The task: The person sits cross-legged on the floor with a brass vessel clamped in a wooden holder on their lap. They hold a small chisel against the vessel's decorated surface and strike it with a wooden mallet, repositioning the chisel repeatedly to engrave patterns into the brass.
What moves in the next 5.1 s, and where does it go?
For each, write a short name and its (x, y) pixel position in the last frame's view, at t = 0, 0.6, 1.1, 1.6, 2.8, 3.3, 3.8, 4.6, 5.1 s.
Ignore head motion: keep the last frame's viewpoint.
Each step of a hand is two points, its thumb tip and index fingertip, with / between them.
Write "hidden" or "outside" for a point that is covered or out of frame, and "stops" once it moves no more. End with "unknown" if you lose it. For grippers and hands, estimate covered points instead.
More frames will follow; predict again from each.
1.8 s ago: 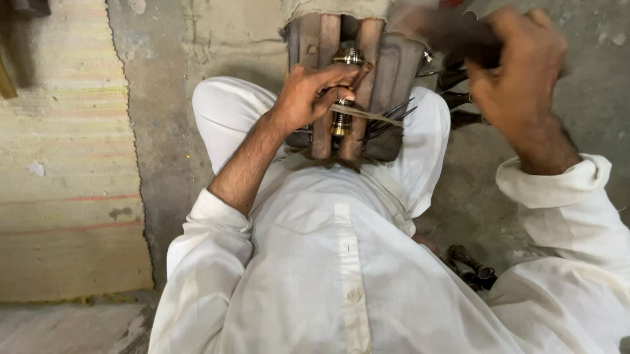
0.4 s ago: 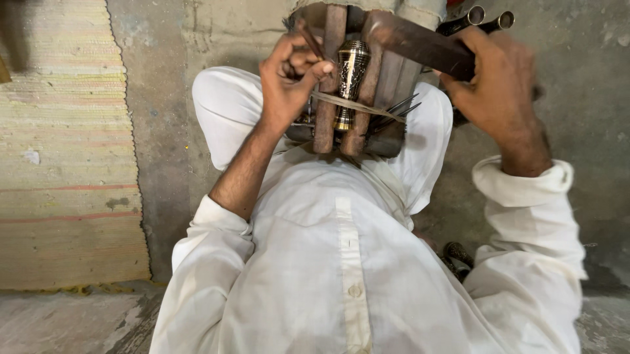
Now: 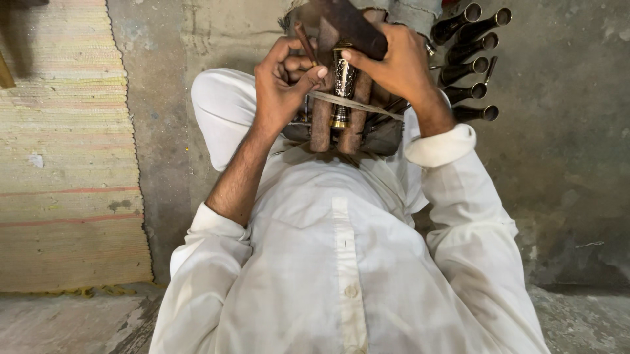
dark wooden mallet stick: (356, 28) (389, 29) (393, 39) (338, 31) (463, 37) (466, 35) (468, 34) (480, 34) (466, 50)
small engraving chisel: (307, 47) (354, 60) (327, 49) (322, 53) (353, 62) (356, 60) (360, 59) (363, 63) (363, 68)
left hand: (322, 67)/(312, 45) (355, 83)/(350, 55) (336, 72)/(329, 48) (330, 78)/(321, 53) (352, 82)/(346, 55) (354, 83)/(348, 56) (355, 83)/(352, 53) (356, 84)/(357, 53) (355, 85)/(359, 56)
right hand: (343, 56)/(361, 35) (376, 63)/(388, 42) (372, 68)/(388, 36) (333, 60)/(359, 36) (463, 42)/(471, 21) (463, 43)/(465, 19) (473, 47)/(469, 26) (459, 55)/(473, 38) (457, 55)/(467, 31)

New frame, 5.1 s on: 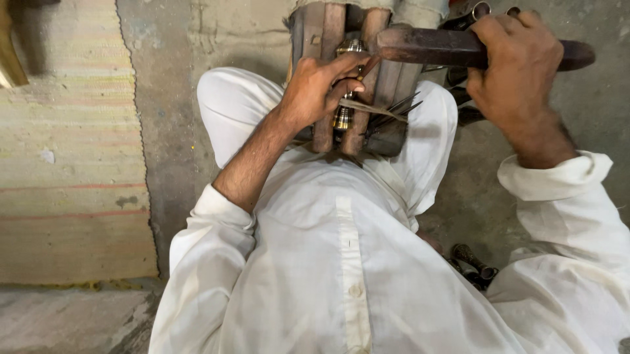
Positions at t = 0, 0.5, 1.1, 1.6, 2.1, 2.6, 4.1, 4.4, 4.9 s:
dark wooden mallet stick: (474, 49) (471, 49) (477, 54) (445, 59) (480, 32) (470, 41) (469, 57) (467, 28) (474, 42)
small engraving chisel: (369, 67) (368, 67) (370, 71) (344, 53) (365, 59) (364, 57) (346, 44) (361, 55) (347, 49)
left hand: (361, 84)/(365, 55) (361, 87)/(367, 54) (361, 89)/(368, 58) (349, 72)/(341, 50) (362, 78)/(360, 51) (360, 77)/(356, 50) (354, 70)/(347, 43) (361, 80)/(356, 49) (352, 72)/(345, 47)
right hand: (465, 54)/(476, 30) (475, 58)/(485, 47) (484, 59)/(491, 43) (441, 80)/(453, 58) (457, 49)/(472, 32) (475, 52)/(478, 34) (468, 67)/(473, 48) (464, 51)/(472, 37) (471, 54)/(474, 34)

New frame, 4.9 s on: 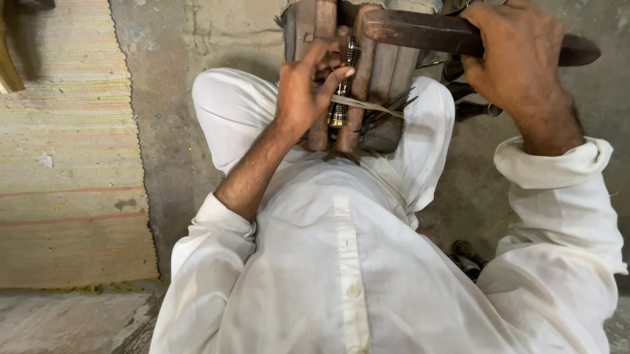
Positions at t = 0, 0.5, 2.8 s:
dark wooden mallet stick: (470, 37) (462, 23) (452, 1)
small engraving chisel: (343, 47) (354, 56) (339, 57)
right hand: (468, 49)/(470, 29) (458, 50)/(463, 19) (462, 20)/outside

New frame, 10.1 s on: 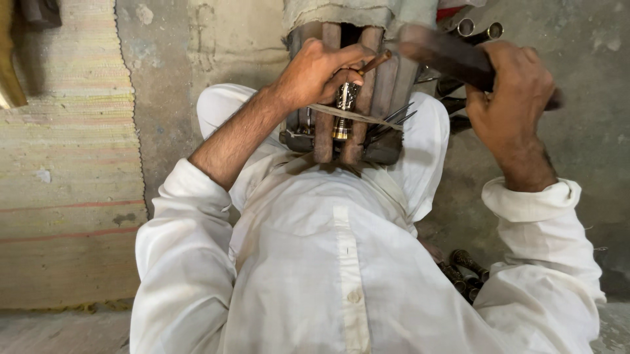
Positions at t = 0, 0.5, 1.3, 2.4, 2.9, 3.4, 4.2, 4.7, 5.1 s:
dark wooden mallet stick: (469, 63) (479, 57) (416, 112) hidden hidden hidden (405, 10) (409, 20) (444, 26)
small engraving chisel: (375, 62) (374, 62) (383, 71) (335, 65) (335, 64) (337, 62) (337, 57) (333, 64) (344, 66)
left hand: (361, 78)/(371, 54) (362, 78)/(373, 54) (369, 86)/(384, 61) (348, 73)/(329, 60) (348, 74)/(329, 60) (349, 74)/(331, 56) (348, 73)/(334, 51) (344, 74)/(327, 63) (349, 79)/(339, 62)
right hand: (479, 77)/(484, 60) (485, 82)/(491, 62) (402, 139)/(413, 127) unknown

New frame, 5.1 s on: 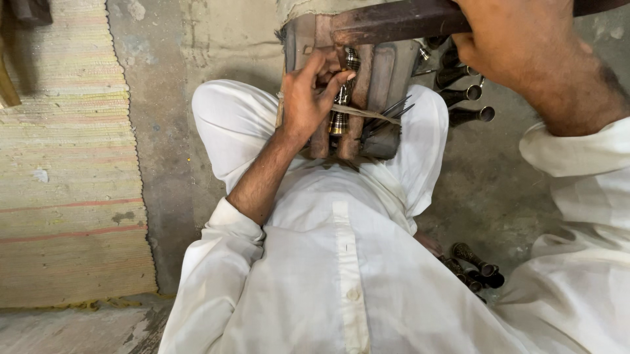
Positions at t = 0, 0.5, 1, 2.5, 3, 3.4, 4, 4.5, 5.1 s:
dark wooden mallet stick: (443, 16) (436, 20) (447, 16) (452, 16) (465, 18) (473, 31) (455, 42) (459, 20) (457, 30)
left hand: (346, 72)/(336, 55) (348, 75)/(338, 49) (349, 73)/(337, 47) (350, 73)/(343, 42) (352, 76)/(347, 47) (345, 70)/(338, 45) (347, 77)/(338, 51) (350, 82)/(344, 52) (352, 81)/(345, 49)
right hand: (462, 22)/(466, 5) (469, 29)/(468, 19) (468, 30)/(463, 11) (471, 31)/(467, 11) (479, 32)/(491, 11) (474, 51)/(471, 22) (451, 51)/(455, 36) (451, 40)/(460, 16) (464, 42)/(457, 17)

